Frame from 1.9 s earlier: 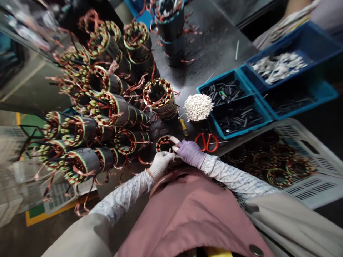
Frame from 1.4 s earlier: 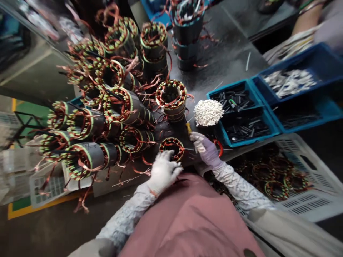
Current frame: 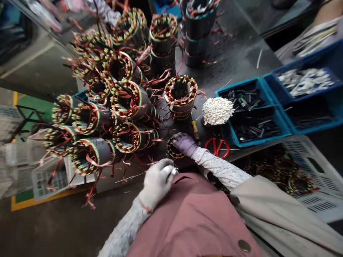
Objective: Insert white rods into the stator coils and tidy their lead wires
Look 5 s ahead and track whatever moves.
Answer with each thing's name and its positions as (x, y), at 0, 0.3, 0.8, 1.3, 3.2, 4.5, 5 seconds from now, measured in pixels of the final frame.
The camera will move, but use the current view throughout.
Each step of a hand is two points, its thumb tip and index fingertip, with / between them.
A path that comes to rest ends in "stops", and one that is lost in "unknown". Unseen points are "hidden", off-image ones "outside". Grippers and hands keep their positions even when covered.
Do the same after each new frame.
copper-wound stator: (176, 148) (177, 147) (181, 147) (177, 146) (174, 149) (171, 151) (161, 154)
left hand: (170, 168)/(171, 166) (174, 148)/(173, 136) (187, 144)/(182, 147) (183, 154)/(180, 156) unknown
right hand: (173, 143)/(172, 141) (180, 144)/(179, 140) (186, 154)/(184, 148) (184, 155)/(182, 148) (154, 147)/(156, 144) (172, 161)/(169, 154) (155, 175)/(162, 162)

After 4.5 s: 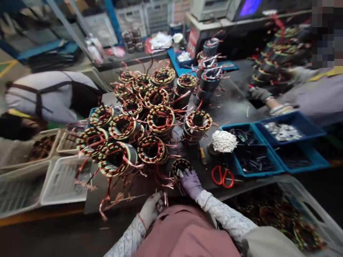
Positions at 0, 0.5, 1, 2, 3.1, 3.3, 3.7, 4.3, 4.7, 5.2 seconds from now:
copper-wound stator: (182, 171) (188, 164) (141, 147) (147, 143) stops
stack of copper-wound stators: (195, 131) (195, 131) (195, 131) (196, 146) (184, 164) (191, 166) (190, 166) (189, 165) stops
copper-wound stator: (198, 121) (198, 121) (198, 121) (195, 140) (176, 159) (176, 161) (175, 163) (181, 161) stops
short black insulating sleeve: hidden hidden hidden hidden hidden hidden hidden (228, 171) (226, 172) (221, 169)
left hand: (162, 188)/(161, 193) (157, 182)/(159, 183) (155, 182)/(157, 184) (206, 140)/(213, 137) (204, 180)/(202, 166) (201, 177)/(199, 163) stops
right hand: (182, 181)/(179, 174) (183, 184)/(187, 173) (148, 165)/(145, 161) (197, 165)/(197, 169) (203, 164)/(201, 165) (236, 169)/(231, 164) (239, 160)/(238, 159) (239, 178)/(226, 173) (233, 176)/(226, 171) (229, 174)/(222, 170)

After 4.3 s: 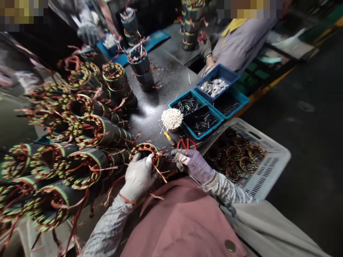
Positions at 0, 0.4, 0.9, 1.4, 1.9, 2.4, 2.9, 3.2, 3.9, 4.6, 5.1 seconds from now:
short black insulating sleeve: (168, 151) (167, 154) (163, 153) (157, 152) hidden hidden hidden hidden hidden hidden hidden
bunch of black insulating sleeves: hidden hidden hidden hidden hidden (201, 124) (174, 145) (171, 144) (165, 148) stops
right hand: (175, 154)/(170, 152) (170, 156)/(168, 152) (167, 155)/(166, 152) (161, 157)/(155, 154) (195, 128)/(194, 126) (195, 130)/(190, 126) (170, 149)/(168, 153) (172, 150)/(168, 146) (167, 148)/(165, 148) (166, 147)/(164, 148) (169, 147)/(168, 147)

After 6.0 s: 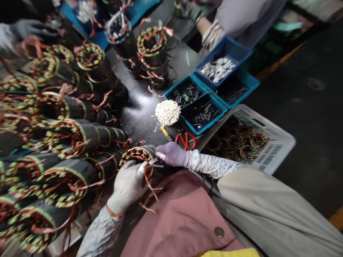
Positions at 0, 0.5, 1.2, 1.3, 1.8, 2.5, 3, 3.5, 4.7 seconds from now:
bunch of black insulating sleeves: hidden hidden hidden hidden (200, 112) (165, 154) (164, 151) (164, 153) hidden
right hand: (156, 153)/(157, 156) (162, 154)/(159, 152) (199, 124)/(196, 121) (197, 125)/(194, 121) (197, 115)/(194, 110) (165, 155)/(163, 154) (165, 155)/(161, 153) (163, 154)/(164, 160) (195, 117)/(194, 115)

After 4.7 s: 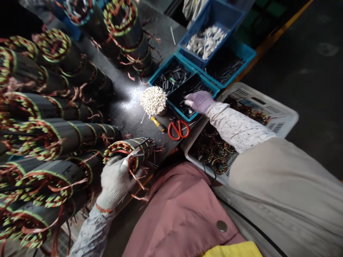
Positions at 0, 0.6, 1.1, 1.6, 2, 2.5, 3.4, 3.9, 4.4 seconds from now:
stack of copper-wound stators: (132, 152) (131, 150) (131, 149) (131, 149) (132, 148) (127, 157) (124, 167) stops
copper-wound stator: (119, 156) (120, 151) (119, 151) (120, 151) (121, 151) (114, 159) (104, 176) (104, 175) (106, 171)
short black insulating sleeve: (185, 102) (157, 138) (156, 138) (153, 141) (155, 141) hidden hidden hidden hidden
left hand: (139, 167)/(135, 157) (137, 166)/(137, 155) (137, 166)/(136, 157) (136, 166)/(136, 160) (136, 166)/(135, 162) (132, 172)/(129, 159) (127, 158)/(133, 149) (126, 172)/(131, 177) (119, 170)/(122, 167)
right hand: (185, 102)/(185, 101) (155, 137)/(156, 138) (157, 142)/(154, 140) (155, 141)/(157, 144) (152, 140)/(156, 144) (151, 134)/(150, 133) (137, 155)/(134, 146) (138, 154)/(135, 149) (134, 169)/(122, 161)

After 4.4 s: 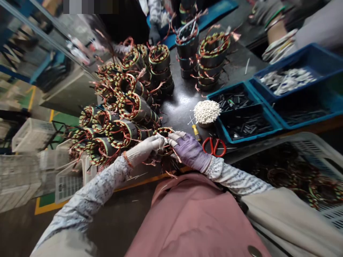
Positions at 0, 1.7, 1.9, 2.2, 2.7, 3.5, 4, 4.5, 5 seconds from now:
stack of copper-wound stators: (166, 145) (168, 144) (173, 143) (183, 139) (186, 139) (184, 141) (183, 136) (182, 139) (182, 139)
copper-wound stator: (165, 139) (139, 165) (154, 157) (162, 145) (167, 128) stops
left hand: (167, 145)/(167, 145) (151, 179)/(154, 180) (166, 169)/(167, 166) (174, 156)/(174, 155) (168, 154)/(171, 153) (190, 133)/(184, 138) (187, 145)/(188, 144) (179, 147)/(178, 147) (189, 147)/(190, 156)
right hand: (171, 152)/(166, 141) (168, 139)/(170, 130) (175, 137)/(175, 130) (184, 133)/(185, 126) (187, 133)/(188, 122) (191, 152)/(187, 135) (185, 152)/(186, 136) (186, 154)/(185, 138) unknown

